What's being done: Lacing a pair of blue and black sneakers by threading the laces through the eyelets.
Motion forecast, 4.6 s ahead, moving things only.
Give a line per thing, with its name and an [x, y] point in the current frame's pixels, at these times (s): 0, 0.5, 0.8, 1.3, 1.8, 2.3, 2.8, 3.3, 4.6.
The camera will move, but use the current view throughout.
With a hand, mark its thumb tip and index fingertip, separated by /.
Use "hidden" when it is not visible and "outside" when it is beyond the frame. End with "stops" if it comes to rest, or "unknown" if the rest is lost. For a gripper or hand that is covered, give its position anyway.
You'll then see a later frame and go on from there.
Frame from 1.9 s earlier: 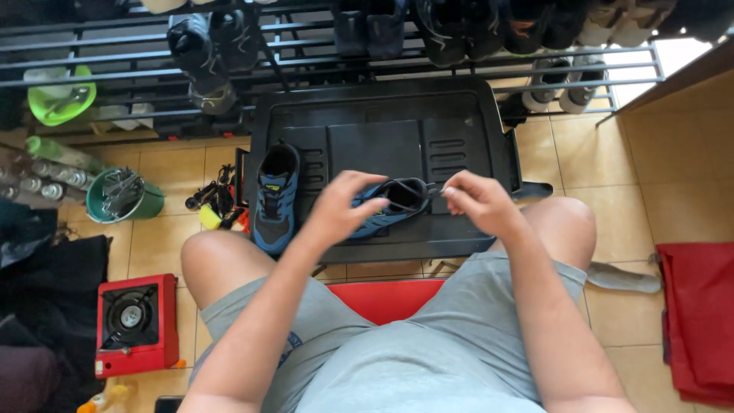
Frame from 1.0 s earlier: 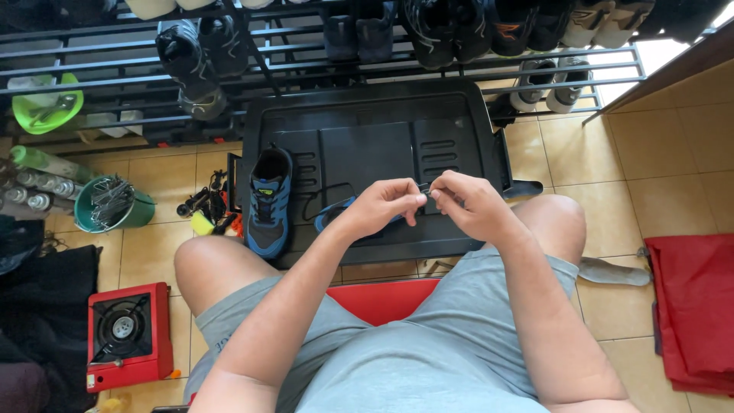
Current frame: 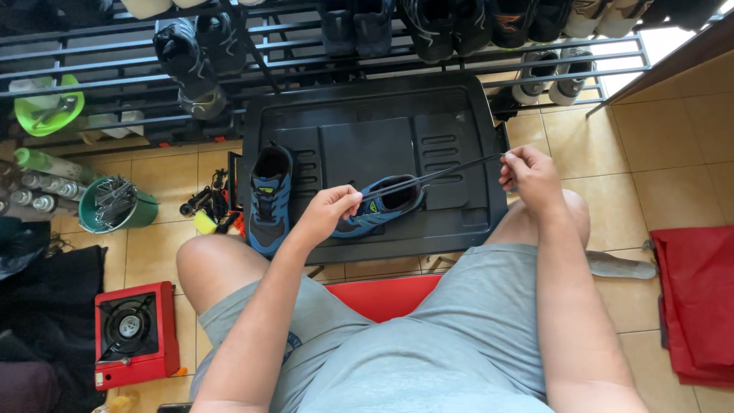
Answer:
blue and black sneaker: [374, 208] [374, 208] [374, 208] [374, 208] [374, 208] [368, 212] [370, 212] [372, 214] [390, 209]
black shoelace: [434, 176] [396, 209] [387, 205] [383, 200] [389, 209] [382, 203] [386, 202] [389, 197] [421, 195]
left hand: [359, 195]/[357, 212] [394, 205]/[396, 219] [387, 200]/[388, 215] [375, 197]/[377, 210] [379, 202]/[382, 199] [360, 221]/[352, 231] [349, 221]/[341, 215] [344, 214]/[341, 211] [382, 243]/[360, 207]
right hand: [511, 155]/[503, 159] [404, 207]/[400, 191] [389, 195]/[392, 211] [393, 200]/[393, 204] [398, 217]/[403, 225] [398, 190]/[398, 210] [408, 184]/[409, 201] [407, 185]/[415, 196] [431, 170]/[430, 189]

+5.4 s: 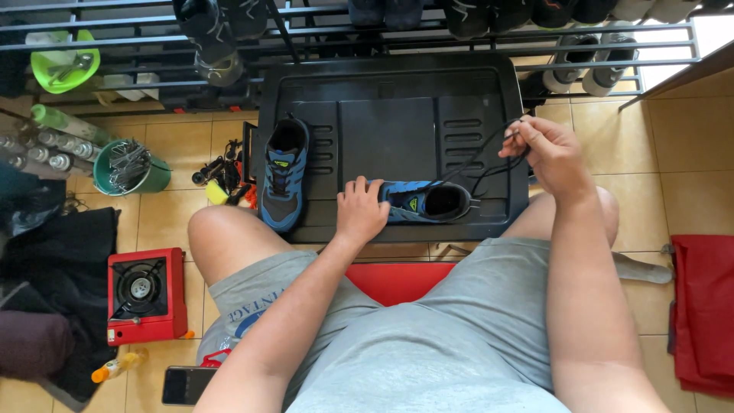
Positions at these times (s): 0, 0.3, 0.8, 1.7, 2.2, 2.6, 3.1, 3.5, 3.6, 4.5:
blue and black sneaker: [407, 202] [408, 202] [397, 192] [389, 179] [389, 180] [386, 174] [388, 179] [391, 181] stops
black shoelace: [478, 156] [498, 181] [490, 173] [476, 141] [473, 150] [485, 143] [485, 145] [486, 147] [487, 147] [466, 136]
left hand: [380, 205]/[379, 184] [387, 196]/[375, 187] [368, 195]/[360, 186] [357, 178]/[354, 175] [364, 175]/[356, 175] [350, 178]/[345, 154] [352, 175]/[354, 173] [356, 179]/[355, 175] [367, 184]/[362, 170] [408, 211]/[371, 175]
right hand: [525, 121]/[522, 141] [537, 162]/[526, 172] [535, 170]/[526, 183] [514, 125]/[509, 145] [515, 133]/[509, 147] [530, 128]/[525, 139] [524, 129]/[518, 141] [527, 130]/[521, 143] [526, 132]/[520, 146] [510, 113]/[497, 132]

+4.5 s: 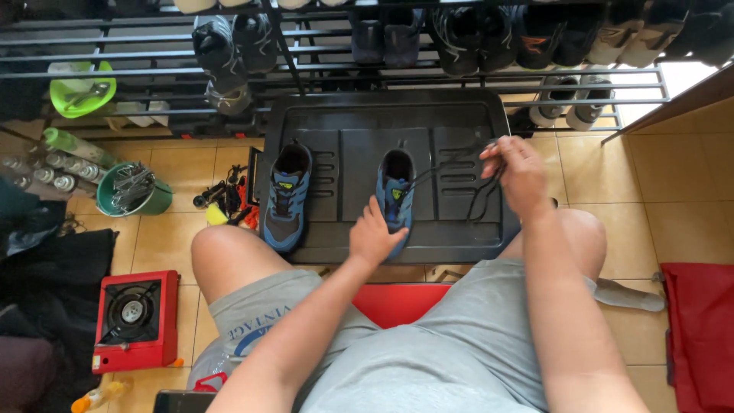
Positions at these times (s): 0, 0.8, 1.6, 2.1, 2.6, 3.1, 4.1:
black shoelace: [461, 161] [430, 175] [443, 188] [459, 177] [463, 176] [462, 177] [417, 229]
right hand: [501, 140]/[490, 157] [436, 188]/[434, 191] [461, 198]/[457, 204] [489, 177]/[479, 183] [519, 159]/[505, 161] [504, 161]/[492, 162] [423, 217]/[419, 226]

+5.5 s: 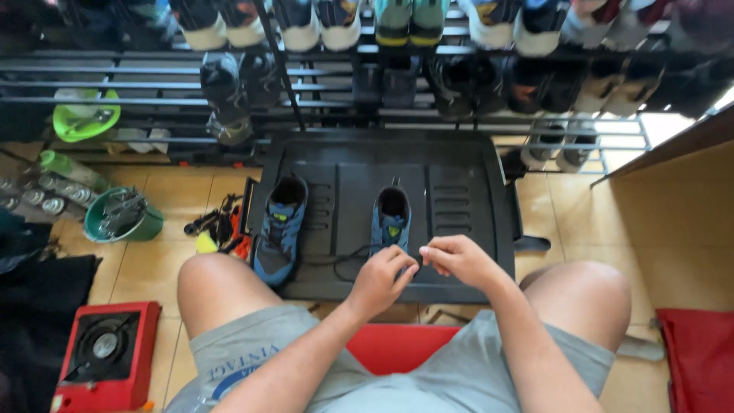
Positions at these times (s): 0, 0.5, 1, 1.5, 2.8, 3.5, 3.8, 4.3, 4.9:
black shoelace: [365, 254] [359, 257] [357, 258] [363, 254] [393, 256] [401, 258] [401, 259] [397, 259] [394, 254]
left hand: [416, 266]/[415, 267] [419, 267]/[416, 272] [419, 269]/[414, 274] [419, 269]/[414, 270] [367, 257]/[366, 255] [391, 248]/[395, 240] [393, 248]/[394, 246] stops
right hand: [425, 251]/[424, 264] [439, 244]/[438, 247] [444, 228]/[434, 233] [415, 241]/[413, 242] [423, 256]/[422, 253] [403, 254]/[405, 254] [405, 254]/[406, 257] [400, 255]/[405, 260] [398, 257]/[403, 255]

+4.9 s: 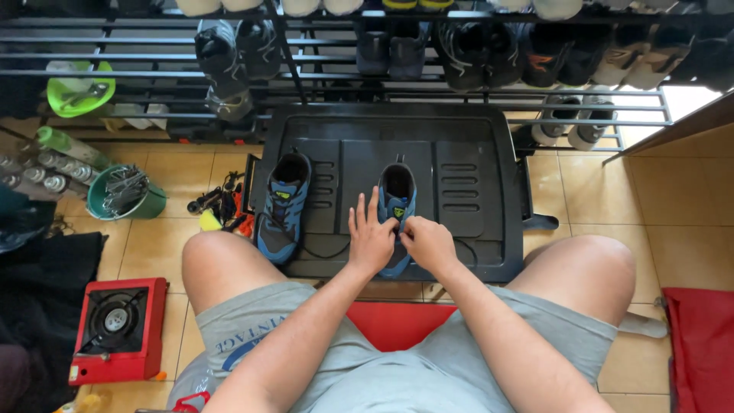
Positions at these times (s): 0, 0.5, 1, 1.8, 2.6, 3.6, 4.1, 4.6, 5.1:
blue and black sneaker: [396, 219] [399, 219] [407, 230] [411, 232] [412, 231] [421, 231] stops
black shoelace: [399, 233] [402, 231] [409, 244] [359, 243] [367, 240] [457, 218] [411, 233] [372, 219] [354, 234]
left hand: [394, 231]/[395, 228] [402, 232]/[400, 230] [404, 234]/[404, 234] [291, 186]/[284, 171] [335, 183]/[341, 189] [407, 248]/[393, 247] [391, 217]/[393, 229] [302, 177]/[313, 168] [287, 173]/[274, 161]
right hand: [403, 235]/[408, 234] [400, 240]/[409, 231] [411, 251]/[416, 240] [431, 240]/[419, 239] [430, 247]/[427, 247] [515, 177]/[516, 176] [435, 224]/[434, 205] [437, 257]/[439, 263] [425, 277]/[426, 283]

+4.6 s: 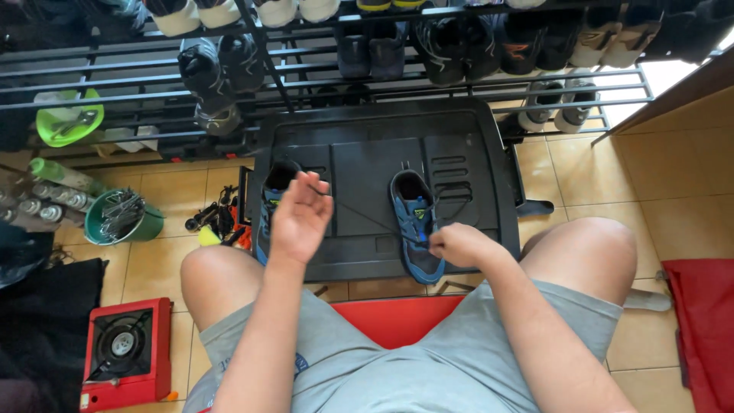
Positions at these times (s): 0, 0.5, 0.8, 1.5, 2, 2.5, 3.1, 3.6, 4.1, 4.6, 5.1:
blue and black sneaker: [416, 226] [418, 225] [418, 223] [419, 227] [418, 226] [414, 228] [410, 229] [406, 233] stops
black shoelace: [367, 218] [351, 235] [339, 250] [351, 255] [353, 256] [351, 254] [343, 251] [336, 256] stops
left hand: [294, 183]/[305, 173] [280, 181]/[266, 170] [260, 176]/[262, 175] [413, 238]/[406, 241] [413, 240]/[405, 244] [408, 240]/[399, 243] [397, 244]/[387, 247] [396, 247]/[385, 251] [393, 250]/[392, 250] [396, 249]/[384, 238] [396, 251]/[391, 237]
right hand: [435, 250]/[437, 256] [425, 270]/[426, 276] [419, 267]/[413, 270] [431, 230]/[422, 200] [429, 237]/[421, 236] [419, 242]/[412, 240] [409, 242]/[402, 239] [403, 249]/[397, 244] [402, 246]/[396, 249] [400, 248]/[394, 247] [410, 226]/[405, 228]

